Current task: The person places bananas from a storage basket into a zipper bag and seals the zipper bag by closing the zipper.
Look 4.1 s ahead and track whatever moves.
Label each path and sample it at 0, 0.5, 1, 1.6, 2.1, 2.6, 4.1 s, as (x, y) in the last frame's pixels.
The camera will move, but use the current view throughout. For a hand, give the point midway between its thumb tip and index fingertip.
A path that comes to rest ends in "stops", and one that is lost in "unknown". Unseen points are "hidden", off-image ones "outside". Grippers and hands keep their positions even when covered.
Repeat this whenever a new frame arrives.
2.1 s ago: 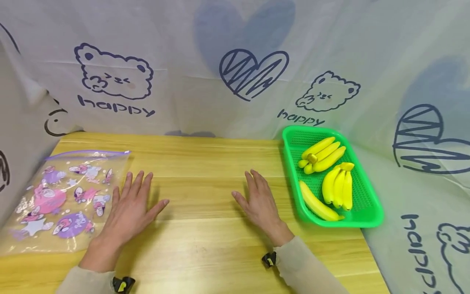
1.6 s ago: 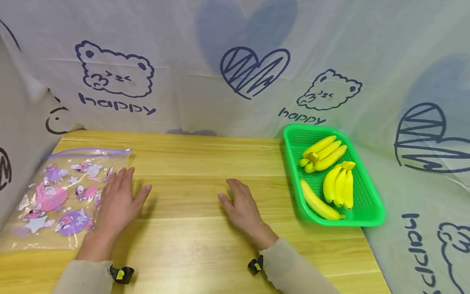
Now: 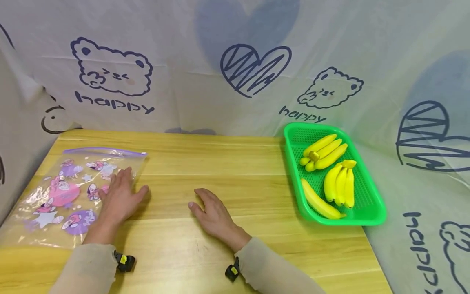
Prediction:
clear zipper bag with cartoon print and purple zip: (76, 197) (96, 193) (123, 186) (152, 183) (157, 185) (158, 187) (162, 187)
left hand: (141, 174) (158, 179) (176, 187) (189, 194) (191, 192) (192, 182) (194, 175)

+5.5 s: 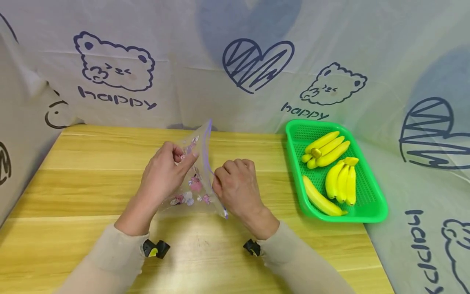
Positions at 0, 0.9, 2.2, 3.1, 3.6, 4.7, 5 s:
clear zipper bag with cartoon print and purple zip: (189, 180) (204, 184) (204, 194) (212, 199) (208, 207) (201, 180) (204, 187)
left hand: (191, 155) (181, 149) (182, 164) (178, 170) (188, 174) (181, 154) (198, 165)
right hand: (218, 174) (234, 160) (233, 163) (236, 172) (230, 172) (233, 159) (227, 168)

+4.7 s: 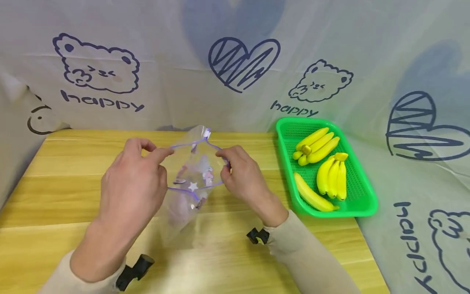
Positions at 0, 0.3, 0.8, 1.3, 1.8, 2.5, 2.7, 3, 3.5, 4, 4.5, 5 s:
clear zipper bag with cartoon print and purple zip: (189, 181) (193, 189) (192, 190) (177, 192) (161, 186) (193, 186) (195, 183) (195, 186) (205, 171) (197, 182) (207, 170) (208, 162)
left hand: (167, 156) (186, 166) (203, 178) (195, 174) (192, 168) (177, 164) (183, 165) (195, 169) (175, 154) (196, 167) (182, 158) (183, 160)
right hand: (222, 159) (217, 169) (222, 173) (220, 174) (218, 178) (234, 181) (231, 179) (226, 172) (247, 164) (229, 173) (238, 178) (237, 180)

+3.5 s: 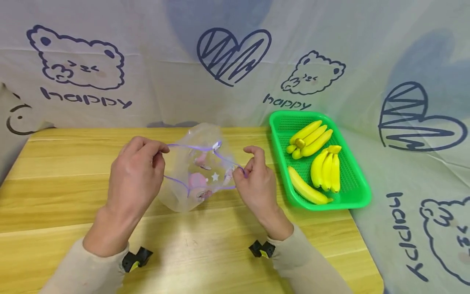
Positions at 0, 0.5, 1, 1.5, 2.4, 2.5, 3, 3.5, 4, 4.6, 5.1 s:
clear zipper bag with cartoon print and purple zip: (197, 169) (189, 180) (199, 167) (200, 159) (207, 166) (206, 169) (206, 173) (197, 166) (179, 177) (191, 183) (179, 188)
left hand: (164, 152) (187, 165) (172, 156) (174, 158) (169, 167) (170, 168) (175, 170) (200, 158) (191, 162) (188, 157) (192, 166)
right hand: (239, 160) (222, 170) (231, 175) (230, 177) (228, 179) (228, 179) (232, 173) (199, 189) (222, 190) (232, 181) (229, 184)

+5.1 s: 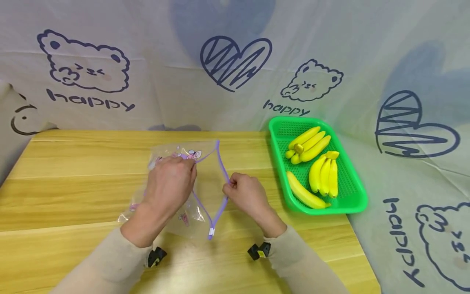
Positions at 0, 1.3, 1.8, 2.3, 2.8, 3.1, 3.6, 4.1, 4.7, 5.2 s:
clear zipper bag with cartoon print and purple zip: (180, 189) (165, 190) (162, 191) (160, 191) (160, 192) (160, 192) (160, 193) (160, 192) (158, 189) (165, 182)
yellow banana bunch with wide stem: (324, 175) (324, 175) (324, 175) (323, 170) (324, 170) (325, 170) (320, 170) (323, 163) (314, 140) (246, 158)
left hand: (193, 168) (185, 167) (183, 169) (183, 169) (183, 168) (183, 169) (183, 170) (183, 169) (181, 164) (181, 159)
right hand: (228, 187) (272, 171) (303, 165) (309, 170) (312, 171) (313, 170) (308, 169) (313, 166) (304, 152) (243, 169)

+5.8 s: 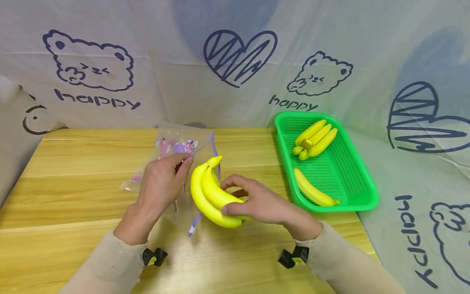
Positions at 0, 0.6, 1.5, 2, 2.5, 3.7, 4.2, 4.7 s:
clear zipper bag with cartoon print and purple zip: (175, 173) (163, 175) (180, 170) (195, 176) (187, 180) (194, 179) (206, 179) (203, 180)
yellow banana bunch with wide stem: (214, 194) (220, 193) (218, 196) (215, 180) (182, 179) (192, 193) (195, 201) (191, 202)
left hand: (193, 158) (205, 165) (215, 172) (218, 174) (219, 169) (190, 162) (196, 159) (193, 162)
right hand: (218, 197) (219, 187) (215, 186) (219, 172) (201, 180) (222, 169) (235, 164) (291, 166)

